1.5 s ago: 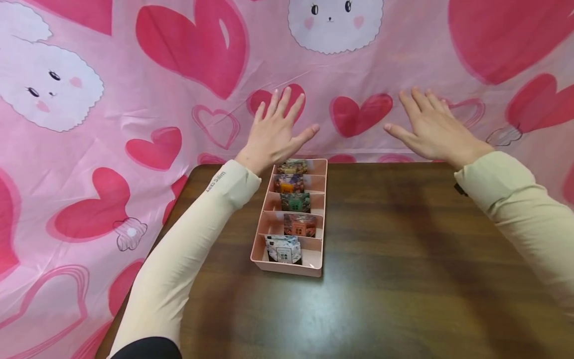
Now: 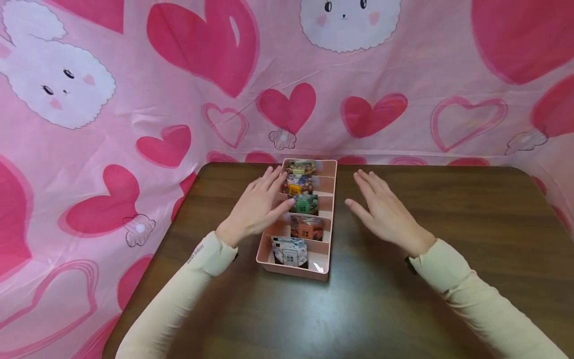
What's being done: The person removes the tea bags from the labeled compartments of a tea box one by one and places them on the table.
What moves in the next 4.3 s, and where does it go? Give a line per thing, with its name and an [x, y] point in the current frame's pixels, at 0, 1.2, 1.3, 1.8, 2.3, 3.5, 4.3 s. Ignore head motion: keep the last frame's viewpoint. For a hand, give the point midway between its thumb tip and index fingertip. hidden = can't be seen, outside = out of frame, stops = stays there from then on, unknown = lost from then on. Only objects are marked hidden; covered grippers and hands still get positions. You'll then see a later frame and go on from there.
right hand: [352, 189] [330, 182] [329, 177] [319, 163] [313, 163] [308, 167] [307, 169]

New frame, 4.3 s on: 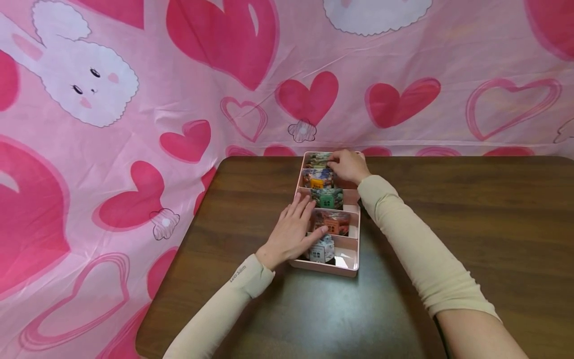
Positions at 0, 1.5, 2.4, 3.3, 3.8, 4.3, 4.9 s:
dark tea bag with pale green label: [320, 162] [324, 162] [327, 158] [334, 157] [346, 158] [366, 157] [382, 158]
right hand: [329, 162] [332, 156] [336, 148] [345, 146] [357, 144] [380, 142] [397, 143]

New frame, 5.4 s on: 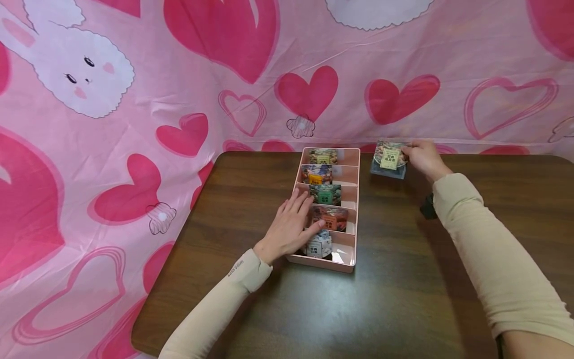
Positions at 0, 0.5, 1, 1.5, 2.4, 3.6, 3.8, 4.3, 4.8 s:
dark tea bag with pale green label: [389, 160] [381, 171] [382, 179] [382, 180] [378, 184] stops
right hand: [403, 148] [394, 161] [392, 169] [393, 171] [397, 164] [373, 152] [365, 149] [347, 149] [336, 148]

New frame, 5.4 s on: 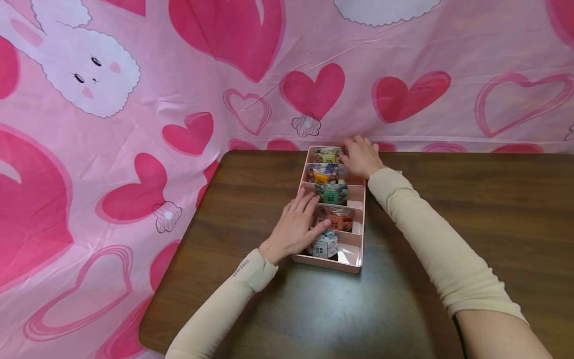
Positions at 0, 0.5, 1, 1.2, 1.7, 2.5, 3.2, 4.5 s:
dark tea bag with pale green label: [328, 157] [327, 157] [327, 158] [328, 157] [333, 155] [343, 147] [361, 147] [419, 181]
right hand: [344, 150] [341, 156] [339, 159] [339, 157] [344, 150] [354, 139] [375, 134] [431, 166]

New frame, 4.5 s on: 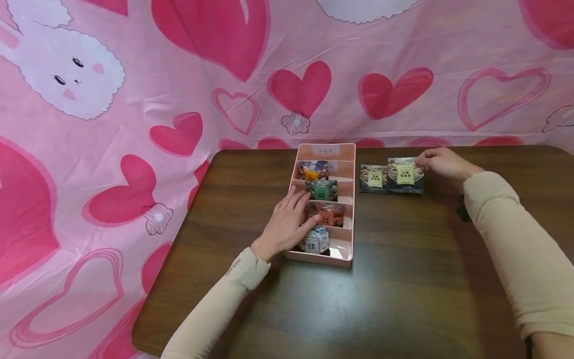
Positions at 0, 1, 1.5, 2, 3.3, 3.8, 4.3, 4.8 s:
right hand: [417, 161] [430, 171] [434, 170] [428, 162] [331, 162] [324, 168] [320, 172] [320, 173]

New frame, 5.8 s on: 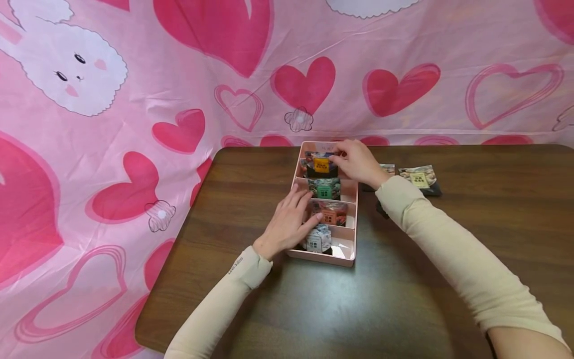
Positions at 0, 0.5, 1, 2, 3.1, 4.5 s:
dark tea bag with yellow label: [322, 166] [326, 162] [328, 157] [354, 169] [380, 200] [378, 215]
right hand: [332, 159] [333, 153] [338, 147] [368, 157] [394, 187] [392, 206]

